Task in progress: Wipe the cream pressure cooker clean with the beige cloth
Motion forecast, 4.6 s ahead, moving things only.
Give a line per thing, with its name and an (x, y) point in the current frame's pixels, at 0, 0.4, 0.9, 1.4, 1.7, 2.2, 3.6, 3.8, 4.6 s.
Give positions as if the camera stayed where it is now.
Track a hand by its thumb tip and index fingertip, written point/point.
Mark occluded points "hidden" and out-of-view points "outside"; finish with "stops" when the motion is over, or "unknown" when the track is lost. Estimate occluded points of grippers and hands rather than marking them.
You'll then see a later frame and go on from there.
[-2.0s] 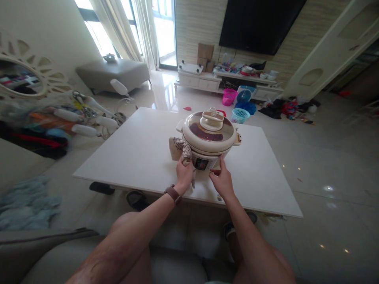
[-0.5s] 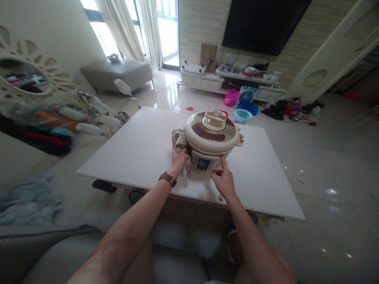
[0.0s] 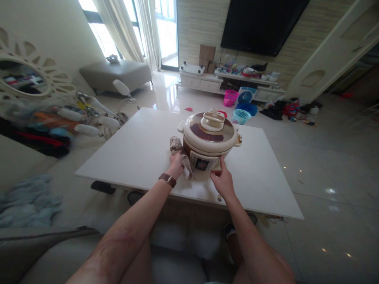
beige cloth with brown pattern: (179, 153) (180, 129) (190, 129) (180, 153) (184, 159) (181, 155) (180, 153) (180, 153) hidden
left hand: (182, 150)/(181, 149) (189, 146)/(187, 137) (193, 147)/(194, 133) (187, 155)/(186, 153) (191, 159)/(189, 158) (187, 155)/(186, 153) stops

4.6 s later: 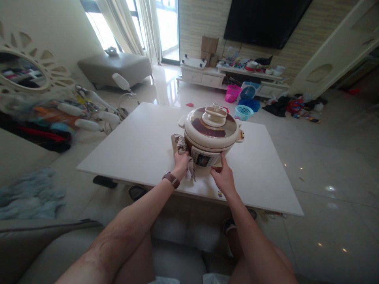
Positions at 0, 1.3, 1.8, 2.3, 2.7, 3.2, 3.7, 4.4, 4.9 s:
beige cloth with brown pattern: hidden (187, 159) (186, 164) (196, 161) (207, 172) (214, 176) (212, 180) (214, 177) (208, 175)
right hand: (212, 170)/(222, 152) (213, 169)/(221, 152) (217, 161)/(212, 166) (211, 172)/(206, 166) (214, 175)/(211, 168) (225, 175)/(218, 173) (211, 176)/(213, 174) (214, 177)/(212, 175) (218, 174)/(209, 170)

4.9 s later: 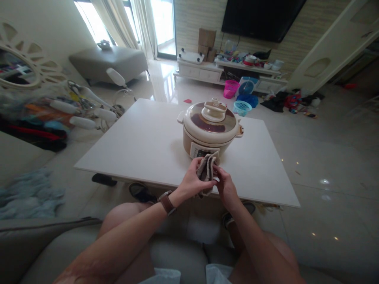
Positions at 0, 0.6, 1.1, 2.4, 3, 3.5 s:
beige cloth with brown pattern: (208, 170) (219, 171) (229, 169) hidden (219, 121) (237, 132)
left hand: (216, 182)/(207, 162) (209, 173)/(213, 166) (206, 170)/(207, 169) (181, 144)/(181, 142) (181, 142)/(180, 141) (175, 132)/(177, 132)
right hand: (218, 168)/(209, 165) (216, 171)/(224, 164) (242, 170)/(243, 165) unknown

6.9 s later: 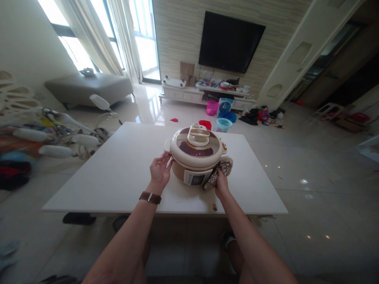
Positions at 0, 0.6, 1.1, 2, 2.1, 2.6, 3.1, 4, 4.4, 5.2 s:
beige cloth with brown pattern: (221, 170) (225, 169) (225, 169) (224, 168) (224, 168) (226, 164) stops

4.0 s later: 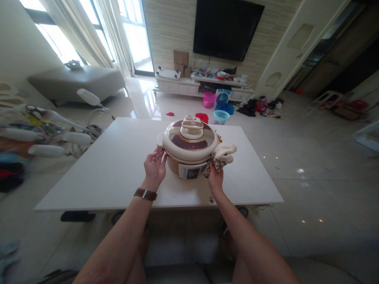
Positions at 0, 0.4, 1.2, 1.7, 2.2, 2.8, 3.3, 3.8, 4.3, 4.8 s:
beige cloth with brown pattern: (221, 156) (221, 156) (221, 156) (221, 156) (221, 156) (222, 156) (217, 164) (215, 166) (219, 161) (218, 161)
right hand: (211, 162)/(211, 160) (211, 162)/(210, 160) (211, 162)/(211, 160) (211, 162)/(210, 160) (211, 162)/(210, 160) (213, 160)/(213, 158) (208, 166)/(207, 165) (207, 168)/(206, 167) (213, 163)/(211, 163) (212, 163)/(210, 162)

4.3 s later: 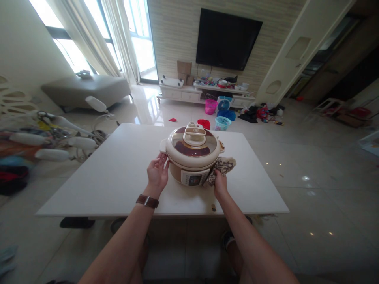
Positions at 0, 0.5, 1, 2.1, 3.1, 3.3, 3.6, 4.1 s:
beige cloth with brown pattern: (221, 168) (221, 168) (221, 167) (221, 168) (219, 170) (216, 176) (217, 174) (212, 184)
right hand: (215, 169)/(213, 169) (214, 169)/(212, 169) (214, 169)/(212, 170) (214, 170)/(213, 170) (212, 173)/(210, 172) (208, 177)/(207, 177) (211, 175)/(210, 174) (208, 184)/(208, 182)

